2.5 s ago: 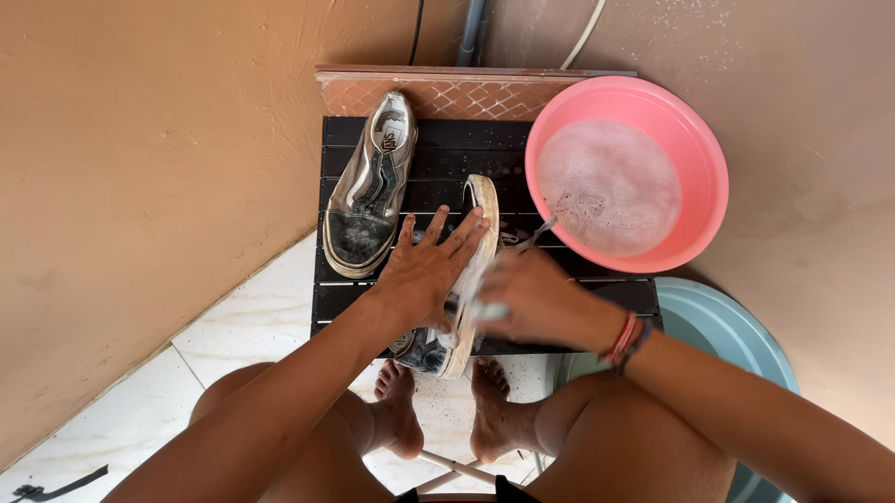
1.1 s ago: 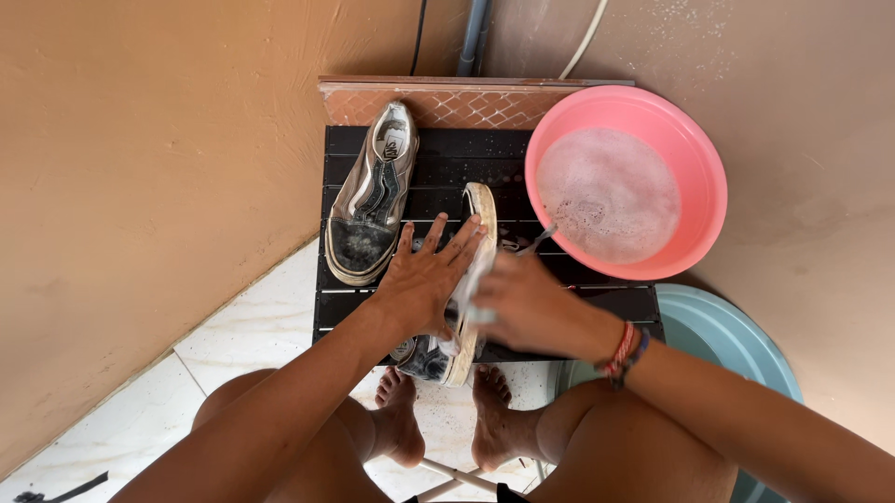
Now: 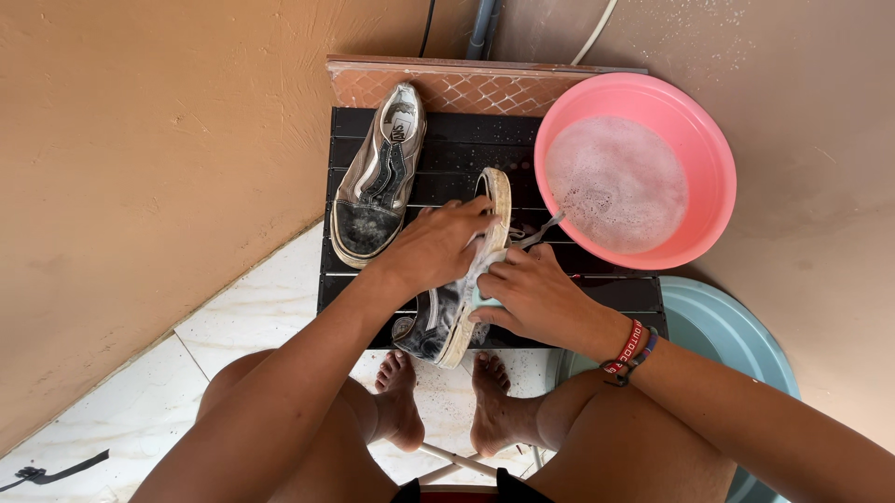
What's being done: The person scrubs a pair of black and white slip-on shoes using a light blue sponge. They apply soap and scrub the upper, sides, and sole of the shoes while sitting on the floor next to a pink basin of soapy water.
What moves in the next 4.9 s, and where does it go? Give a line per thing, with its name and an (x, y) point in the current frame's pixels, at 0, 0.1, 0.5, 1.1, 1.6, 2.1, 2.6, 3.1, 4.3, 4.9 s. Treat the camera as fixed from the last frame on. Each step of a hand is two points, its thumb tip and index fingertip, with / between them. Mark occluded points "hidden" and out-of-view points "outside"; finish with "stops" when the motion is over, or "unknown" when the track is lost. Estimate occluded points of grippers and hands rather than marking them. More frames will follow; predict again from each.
light blue scrub sponge: (491, 291) (486, 299) (459, 392) (474, 298) (460, 343) (462, 366) (481, 295) (473, 314) (484, 289) (487, 296)
left hand: (471, 243)/(496, 219) (489, 255)/(504, 213) (488, 261)/(512, 215) (492, 257)/(513, 212) (495, 259)/(511, 212) (493, 258)/(509, 210) (492, 232)/(506, 186) (492, 230)/(503, 175) (491, 230)/(496, 172) (496, 223)/(497, 174)
right hand: (471, 318)/(491, 297) (470, 323)/(491, 301) (454, 417)/(465, 395) (464, 312)/(474, 295) (452, 356)/(459, 337) (451, 377)/(445, 361) (471, 304)/(473, 288) (464, 330)/(465, 314) (472, 302)/(476, 290) (475, 312)/(485, 298)

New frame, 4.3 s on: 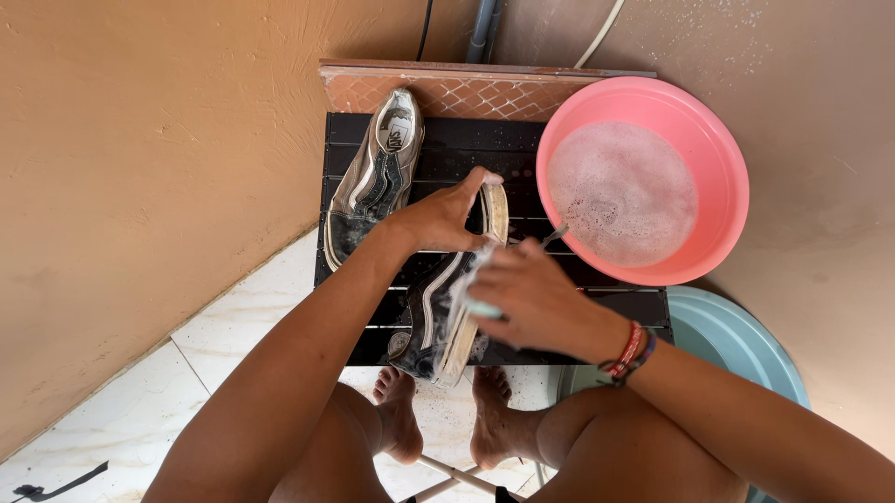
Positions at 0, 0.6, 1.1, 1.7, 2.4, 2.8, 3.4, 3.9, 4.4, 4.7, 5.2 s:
light blue scrub sponge: (484, 306) (487, 314) (480, 368) (497, 300) (477, 382) (484, 370) (501, 290) (485, 321) (480, 361) (499, 273) (492, 317)
right hand: (471, 321)/(475, 307) (474, 331)/(484, 316) (466, 385)/(474, 376) (490, 313)/(498, 309) (473, 391)/(471, 375) (481, 388)/(477, 372) (493, 306)/(497, 296) (467, 340)/(473, 315) (464, 383)/(466, 360) (480, 288)/(496, 273) (481, 340)/(479, 316)

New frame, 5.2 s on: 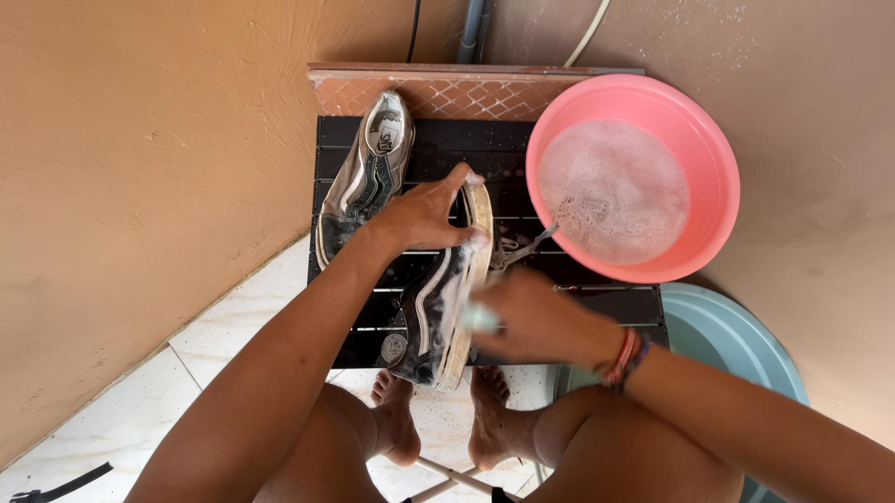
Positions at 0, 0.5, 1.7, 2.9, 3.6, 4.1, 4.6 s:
light blue scrub sponge: (481, 317) (474, 373) (471, 385) (487, 315) (463, 382) (477, 313) (483, 297)
right hand: (470, 341)/(469, 317) (472, 396)/(457, 382) (476, 402)/(468, 393) (486, 334)/(481, 321) (464, 401)/(465, 388) (468, 329)/(466, 321) (477, 318)/(479, 307)

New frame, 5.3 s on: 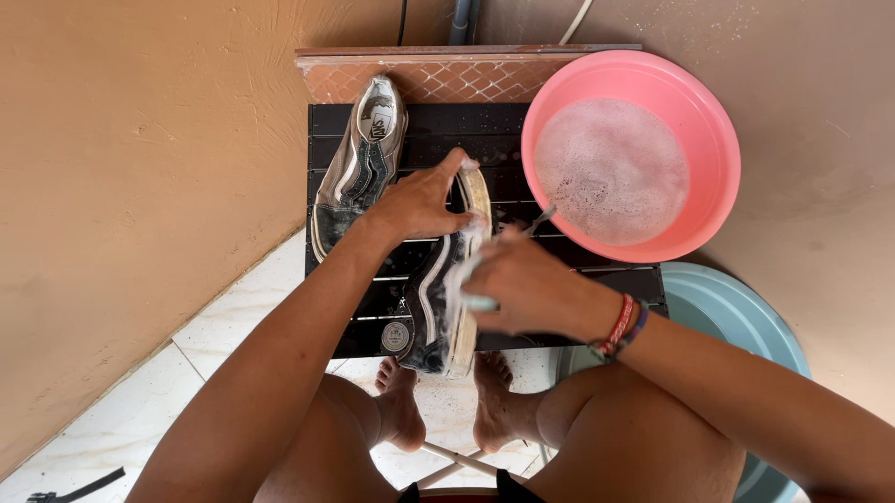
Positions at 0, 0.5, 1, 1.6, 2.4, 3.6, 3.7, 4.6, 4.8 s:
light blue scrub sponge: (478, 298) (468, 338) (459, 378) (476, 295) (482, 292) (476, 353) (475, 381) (547, 298) (552, 309)
left hand: (472, 218)/(470, 168) (479, 218)/(476, 168) (480, 221)/(476, 168) (480, 216)/(474, 165) (462, 255)/(430, 213) (447, 248)/(450, 198) (448, 247)/(454, 201) (498, 336)/(462, 284) (486, 390)/(448, 327)
right hand: (474, 317)/(472, 301) (460, 348)/(457, 330) (475, 431)/(473, 409) (468, 319)/(488, 307) (475, 311)/(489, 305) (468, 374)/(466, 360) (468, 401)/(471, 390) (535, 310)/(549, 302) (547, 323)/(559, 317)

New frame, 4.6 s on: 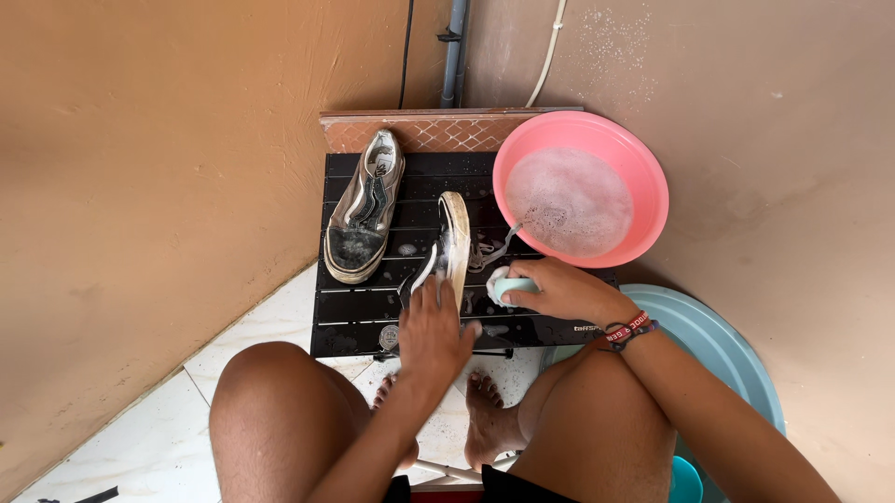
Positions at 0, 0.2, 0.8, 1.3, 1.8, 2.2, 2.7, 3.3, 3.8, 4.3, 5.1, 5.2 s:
soapy black and white sneaker: (442, 272) (436, 276) (421, 285) (422, 283) (452, 294) (440, 264) (458, 248) (459, 247) (454, 250) (438, 245) stops
light blue scrub sponge: (512, 288) (519, 301) (513, 311) (512, 313) (516, 300) (512, 260) (507, 247) (510, 226) (492, 267) (487, 250) (472, 251) (493, 223)
left hand: (477, 329)/(446, 286) (468, 380)/(434, 319) (441, 355)/(400, 351) (440, 351)/(377, 334) (454, 343)/(426, 292) (454, 293)/(449, 229) (465, 279)/(470, 221) (471, 276)/(464, 222) (477, 281)/(461, 242) (461, 271)/(444, 234) stops
right hand: (502, 296)/(515, 293) (515, 312)/(526, 310) (510, 319)/(523, 317) (509, 319)/(521, 313) (508, 307)/(516, 302) (505, 255)/(505, 256) (477, 241)/(494, 245) (500, 211)/(504, 224) (457, 283)/(485, 258) (457, 261)/(481, 246) (446, 263)/(460, 241) (472, 222)/(483, 208)

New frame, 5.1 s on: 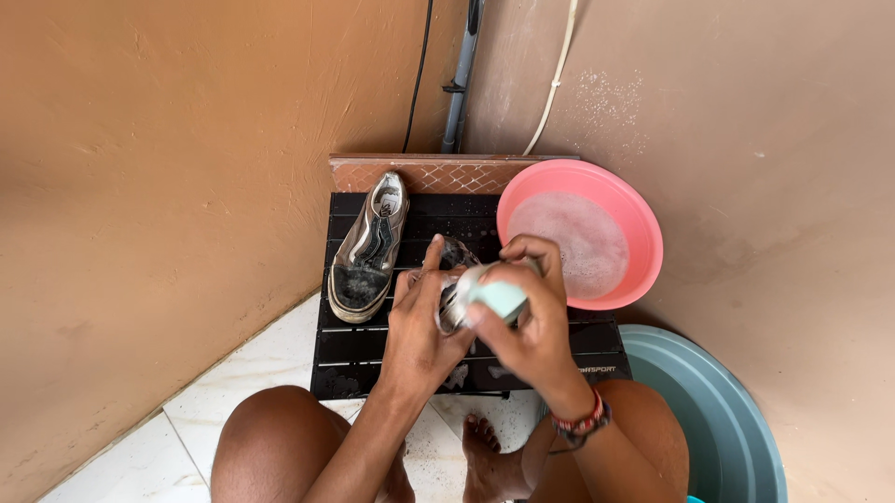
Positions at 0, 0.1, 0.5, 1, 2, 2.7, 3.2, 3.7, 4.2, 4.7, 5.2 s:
soapy black and white sneaker: (456, 286) (459, 289) (456, 291) (451, 289) (430, 287) (429, 281) (437, 285) (411, 277) (402, 277) (432, 291) (427, 301)
light blue scrub sponge: (492, 296) (511, 268) (510, 266) (503, 284) (496, 282) (494, 283) (498, 281) (497, 282) (500, 282) (528, 268) (542, 261)
left hand: (478, 312)/(461, 276) (477, 310)/(461, 275) (475, 314)/(458, 279) (466, 313)/(451, 277) (430, 295)/(436, 270) (435, 262)/(419, 242) (449, 290)/(433, 251) (420, 281)/(371, 242) (397, 268)/(355, 230) (362, 282)/(353, 269) (361, 297)/(346, 293)
right hand: (467, 307)/(480, 286) (491, 267)/(500, 253) (490, 264)/(497, 251) (490, 286)/(494, 271) (495, 261)/(493, 258) (505, 261)/(502, 266) (507, 258)/(505, 266) (504, 259)/(504, 268) (505, 257)/(506, 265) (539, 245)/(539, 255) (560, 239)/(558, 250)

